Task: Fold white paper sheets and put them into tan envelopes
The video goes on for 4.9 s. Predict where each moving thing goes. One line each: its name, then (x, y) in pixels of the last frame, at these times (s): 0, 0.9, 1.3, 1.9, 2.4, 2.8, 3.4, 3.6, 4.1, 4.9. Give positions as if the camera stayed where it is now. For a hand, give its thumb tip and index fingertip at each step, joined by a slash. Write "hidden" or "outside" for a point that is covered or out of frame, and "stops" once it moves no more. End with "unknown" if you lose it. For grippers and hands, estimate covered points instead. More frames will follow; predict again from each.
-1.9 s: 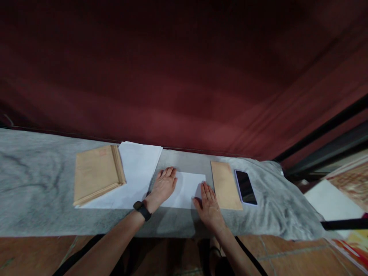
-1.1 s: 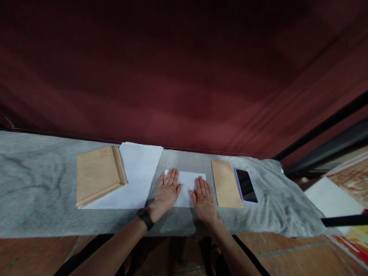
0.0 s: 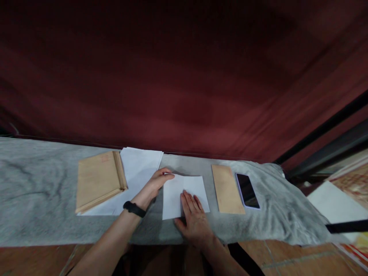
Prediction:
left hand: (175, 176)/(172, 176) (172, 189)/(174, 179) (168, 187)/(169, 169) (190, 201)/(192, 187) (183, 193)/(185, 181) (178, 190)/(177, 177) (187, 203)/(189, 188) (189, 208)/(190, 192) (198, 236)/(192, 208) (186, 216)/(189, 209)
right hand: (179, 219)/(181, 195) (206, 194)/(208, 192) (205, 202)/(206, 190) (190, 195)/(190, 185) (187, 191)/(190, 180) (194, 191)/(199, 180) (198, 192)/(202, 181) (190, 194)/(189, 184) (185, 192)/(184, 182) (187, 212)/(182, 200)

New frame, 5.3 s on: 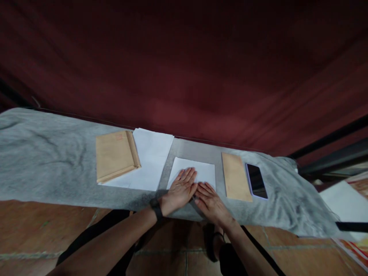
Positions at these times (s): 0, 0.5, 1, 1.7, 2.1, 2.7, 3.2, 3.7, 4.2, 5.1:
folded white paper sheet: (193, 176) (193, 176) (193, 177) (192, 176) (193, 176) (201, 168) (192, 176) (192, 181) stops
left hand: (195, 186)/(197, 174) (194, 176)/(195, 165) (187, 171)/(183, 160) (191, 175)/(190, 163) (189, 174)/(186, 162) (188, 167)/(186, 154) (181, 164)/(183, 155) (191, 177)/(193, 168) (200, 193)/(203, 180) (206, 221)/(213, 210)
right hand: (196, 202)/(191, 191) (201, 198)/(196, 187) (209, 187)/(210, 176) (203, 176)/(207, 167) (214, 176)/(215, 171) (220, 169)/(218, 172) (201, 196)/(194, 194) (193, 207)/(187, 195) (204, 187)/(200, 184) (201, 171)/(200, 161)

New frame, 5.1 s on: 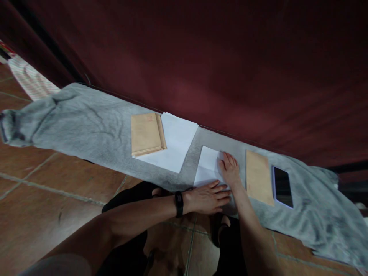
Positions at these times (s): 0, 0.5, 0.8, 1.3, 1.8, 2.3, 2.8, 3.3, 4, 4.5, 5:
folded white paper sheet: (213, 172) (211, 174) (214, 171) (221, 167) (219, 169) stops
left hand: (222, 210)/(230, 202) (220, 206)/(223, 207) unknown
right hand: (221, 163)/(222, 154) (225, 162)/(226, 161) (232, 165)/(233, 167) (244, 170)/(245, 165) (240, 180)/(236, 178) (237, 178)/(235, 177) (219, 169)/(219, 160) (221, 171)/(227, 161) (225, 172)/(230, 162) (219, 174)/(220, 162) (221, 174)/(226, 163)

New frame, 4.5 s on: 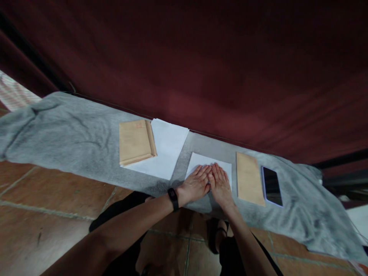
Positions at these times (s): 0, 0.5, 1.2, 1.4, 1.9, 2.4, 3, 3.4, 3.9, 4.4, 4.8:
left hand: (211, 186)/(213, 172) (205, 179)/(206, 166) (209, 175)/(212, 162) (208, 175)/(213, 163) (202, 167)/(202, 156) (200, 167)/(196, 154) (207, 178)/(210, 165) (209, 182)/(211, 169) (210, 186)/(213, 175) (210, 187)/(213, 175) (208, 185)/(211, 172)
right hand: (211, 178)/(212, 166) (213, 178)/(218, 167) (218, 176)/(220, 166) (213, 173)/(214, 163) (215, 173)/(222, 164) (217, 175)/(227, 166) (211, 181)/(213, 170) (212, 182)/(215, 170) (215, 183)/(218, 172) (219, 185)/(223, 174) (217, 188)/(220, 174)

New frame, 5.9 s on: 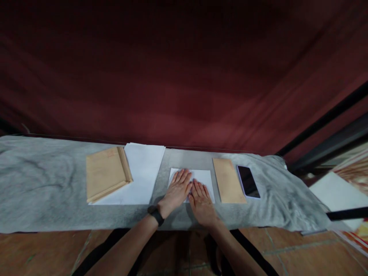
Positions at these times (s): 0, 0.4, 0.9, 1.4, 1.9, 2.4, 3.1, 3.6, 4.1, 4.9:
folded white paper sheet: (190, 186) (190, 186) (190, 189) (189, 195) (186, 182) (183, 179) (190, 177) (190, 179) (190, 178) (189, 173)
left hand: (189, 185)/(191, 175) (187, 178)/(187, 169) (181, 175)/(181, 172) (180, 181)/(178, 180) (173, 179)/(172, 180) unknown
right hand: (191, 196)/(191, 184) (196, 189)/(198, 178) (197, 191)/(199, 178) (200, 193)/(197, 179) (206, 192)/(197, 177) (200, 190)/(192, 186) (203, 184)/(202, 185) (204, 184)/(205, 178) (204, 184)/(204, 180) (198, 187)/(194, 182)

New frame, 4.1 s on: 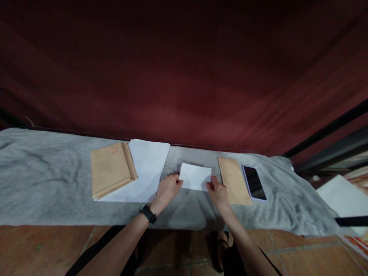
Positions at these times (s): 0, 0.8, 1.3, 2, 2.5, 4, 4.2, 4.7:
folded white paper sheet: (195, 177) (195, 172) (199, 172) (192, 181) (191, 183) stops
left hand: (180, 181)/(179, 184) (182, 173)/(182, 168) (182, 172)/(179, 161) (180, 177)/(185, 167) (199, 200)/(200, 182) (186, 181)/(184, 169) (186, 180)/(181, 168) (188, 187)/(193, 175)
right hand: (209, 184)/(209, 179) (204, 187)/(200, 181) (212, 179)/(212, 178) (214, 192)/(212, 185) (214, 190)/(213, 184) (193, 182)/(194, 172) (198, 183)/(199, 172) (192, 188)/(192, 176)

